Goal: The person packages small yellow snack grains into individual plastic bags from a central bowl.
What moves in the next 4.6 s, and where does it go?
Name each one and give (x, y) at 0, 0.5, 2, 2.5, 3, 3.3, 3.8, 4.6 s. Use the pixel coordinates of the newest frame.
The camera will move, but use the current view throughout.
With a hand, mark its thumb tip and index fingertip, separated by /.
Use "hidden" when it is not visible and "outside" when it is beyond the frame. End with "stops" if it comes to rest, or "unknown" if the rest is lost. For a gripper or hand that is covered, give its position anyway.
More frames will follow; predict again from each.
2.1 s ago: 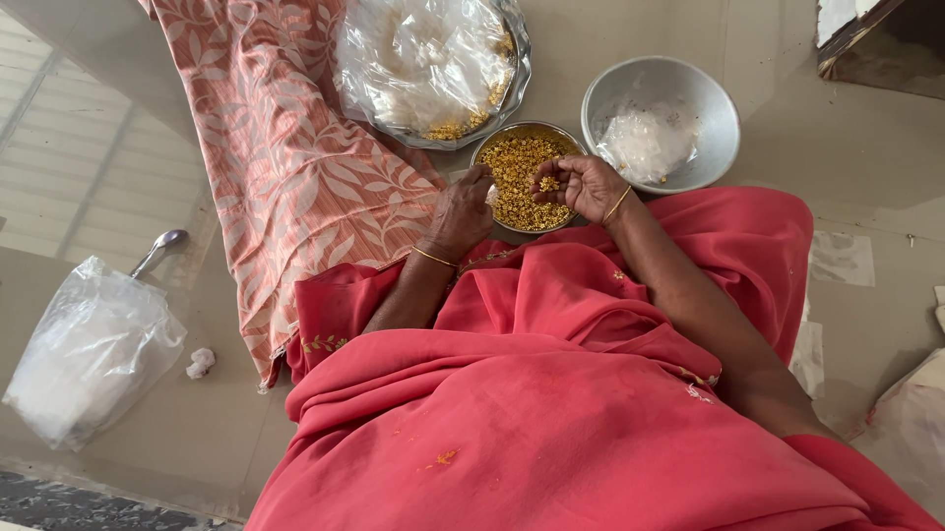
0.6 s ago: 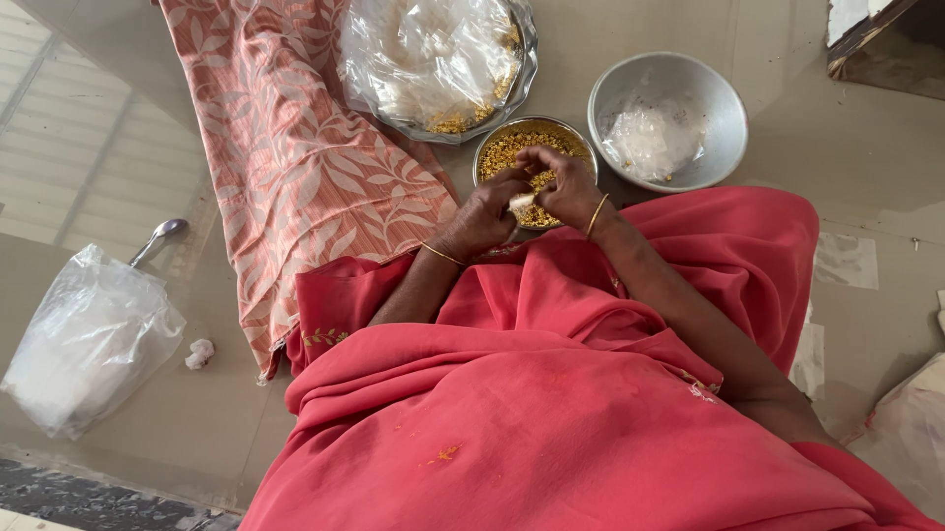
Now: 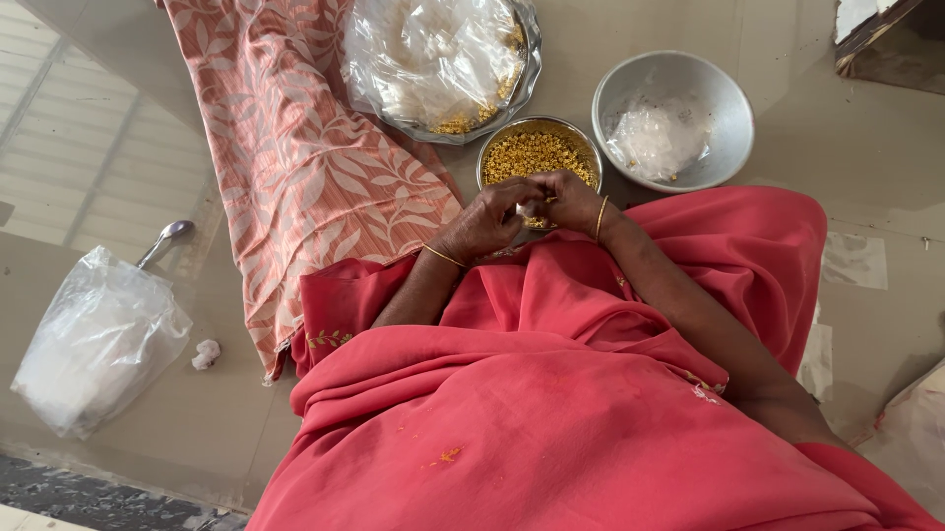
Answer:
small clear plastic bag: (527, 212) (530, 192) (422, 73) (429, 80) (435, 85) (435, 85) (435, 85) hidden
left hand: (513, 215)/(540, 195) (514, 215)/(529, 186) (429, 99)/(430, 97) (455, 132)/(439, 59) (478, 142)/(463, 90) (495, 158)/(495, 113) (513, 175)/(509, 153) (538, 198)/(532, 185)
right hand: (527, 211)/(526, 204) (539, 190)/(537, 193) (544, 189)/(543, 196) (550, 186)/(548, 177) (549, 194)/(543, 190) (634, 118)/(632, 114) (628, 174)/(633, 157) (643, 121)/(641, 125)

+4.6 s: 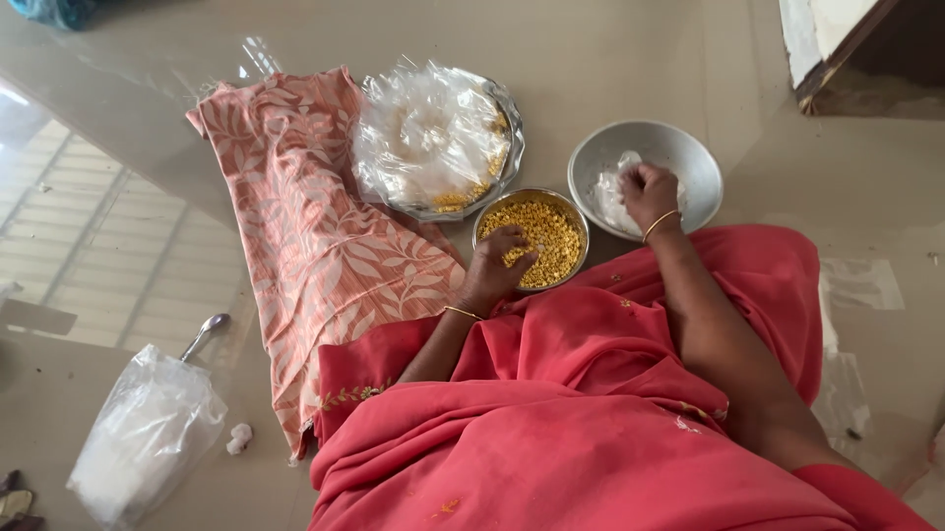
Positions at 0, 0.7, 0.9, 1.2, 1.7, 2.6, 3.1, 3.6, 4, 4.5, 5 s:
small clear plastic bag: (628, 171) (540, 248) (530, 258) (521, 245) (522, 242) (514, 248) (513, 250) (515, 252) stops
left hand: (534, 258)/(527, 246) (518, 243)/(510, 225) (518, 249)/(518, 232) (508, 242)/(509, 242) (511, 244)/(508, 228) (497, 232)/(500, 240) (499, 233)/(499, 247) (503, 234)/(506, 247) (506, 238)/(508, 249) stops
right hand: (626, 177)/(624, 180) (536, 244)/(539, 253) (535, 242)/(539, 255) (537, 249)/(531, 251) (529, 248)/(538, 256) (524, 254)/(530, 264) (523, 258)/(527, 267) (524, 252)/(531, 265) (524, 257)/(528, 265) stops

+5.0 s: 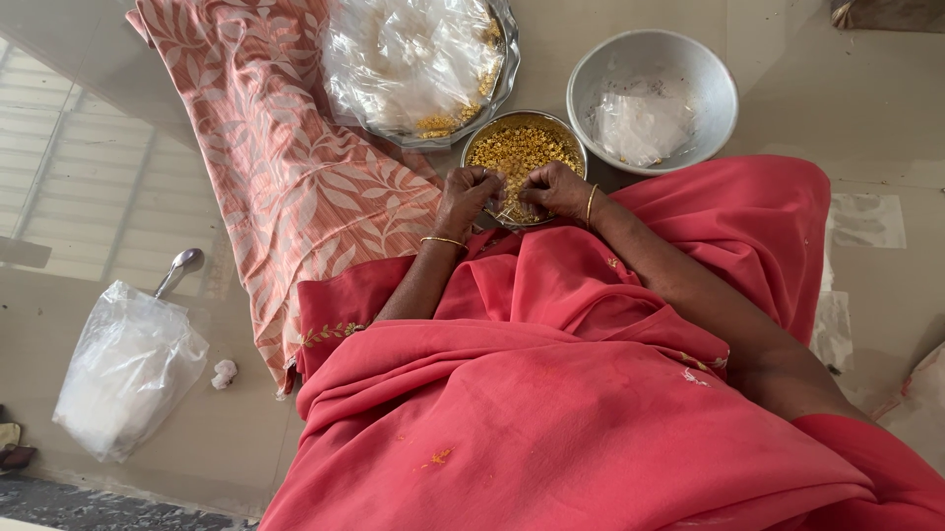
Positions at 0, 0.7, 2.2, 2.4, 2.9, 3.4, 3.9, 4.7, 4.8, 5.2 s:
right hand: (519, 197)/(523, 204) (520, 198)/(524, 202) (532, 175)/(529, 177) (527, 186)/(530, 194) (542, 161)/(537, 173) (537, 170)/(529, 179) (531, 174)/(527, 186) (525, 184)/(523, 193) (524, 187)/(524, 198) (520, 201)/(527, 205)

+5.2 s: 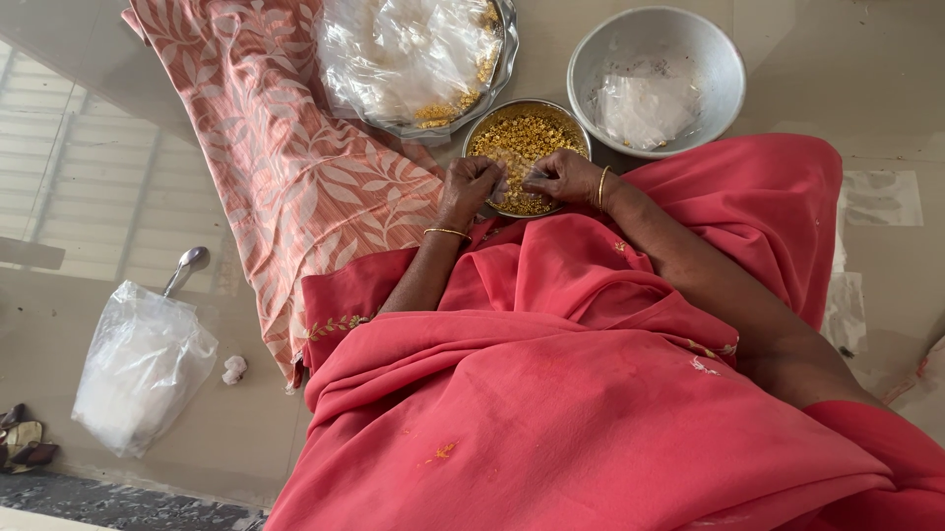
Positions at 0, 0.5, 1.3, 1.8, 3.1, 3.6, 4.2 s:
left hand: (503, 161)/(505, 179) (521, 185)/(518, 188) (522, 190)/(519, 193) (523, 192)/(520, 195) (527, 197)/(523, 195) stops

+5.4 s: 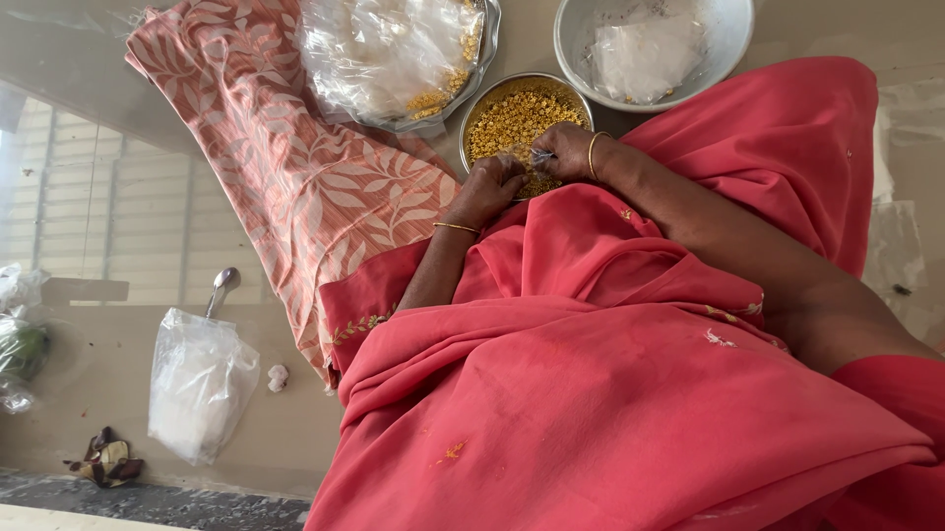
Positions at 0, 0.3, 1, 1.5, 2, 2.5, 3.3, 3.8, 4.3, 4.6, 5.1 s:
small clear plastic bag: (527, 159) (529, 161) (531, 162) (511, 144) (506, 146) (508, 141) (513, 163) (498, 160) (483, 150) (484, 158) (510, 161)
left hand: (526, 179)/(523, 172) (530, 181)/(525, 175) (529, 183)/(526, 175) (506, 159)/(506, 162) (507, 158)/(502, 172) (502, 151)/(505, 164) (507, 140)/(474, 112) (469, 155)/(480, 146) (451, 147)/(462, 136) (456, 146)/(468, 135) (489, 144)/(500, 138)
right hand: (542, 167)/(545, 160) (543, 169)/(545, 162) (545, 171)/(546, 167) (538, 127)/(540, 141) (530, 133)/(531, 146) (531, 137)/(531, 139) (520, 150)/(514, 146) (503, 160)/(501, 142) (534, 192)/(513, 162) (537, 150)/(529, 145) (555, 119)/(547, 136)

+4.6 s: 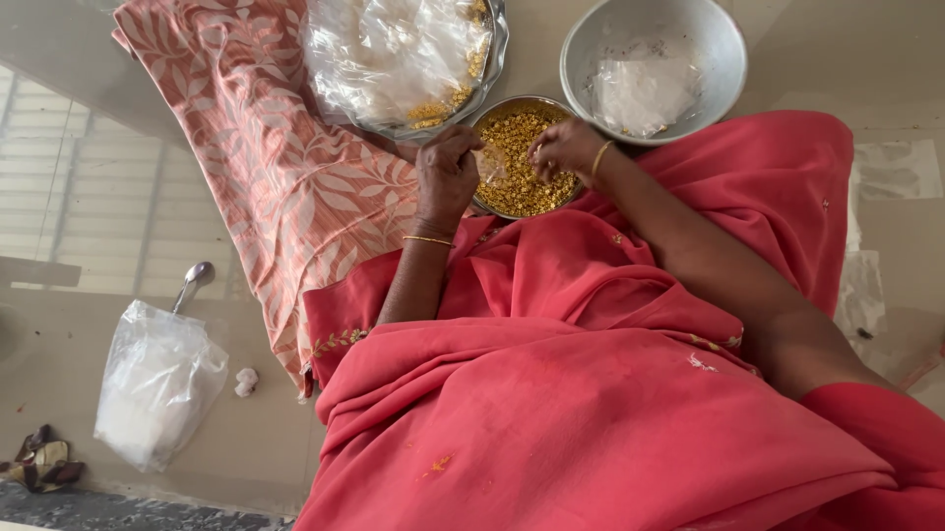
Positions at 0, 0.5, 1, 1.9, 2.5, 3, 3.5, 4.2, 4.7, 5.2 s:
small clear plastic bag: (492, 165) (516, 170) (545, 175) (552, 178) (536, 157) (528, 156) (518, 155) (426, 77) (419, 55) (419, 55)
pinch of yellow grains: hidden (569, 156) (556, 146) (545, 157) hidden hidden hidden hidden hidden hidden
left hand: (465, 150)/(478, 141) (497, 152)/(509, 147) (531, 163)/(530, 155) (538, 162)/(534, 157) (517, 132)/(523, 139) (508, 131)/(501, 143) (495, 144)/(493, 139) (436, 84)/(437, 67) (436, 72)/(389, 17) (462, 104)/(453, 76)
right hand: (538, 163)/(531, 157) (562, 135)/(553, 150) (580, 155)/(543, 136) (562, 144)/(548, 142) (548, 173)/(547, 152) (557, 164)/(548, 159) (549, 150)/(541, 153) (549, 155)/(542, 160) (688, 17)/(686, 8) (624, 123)/(654, 92)

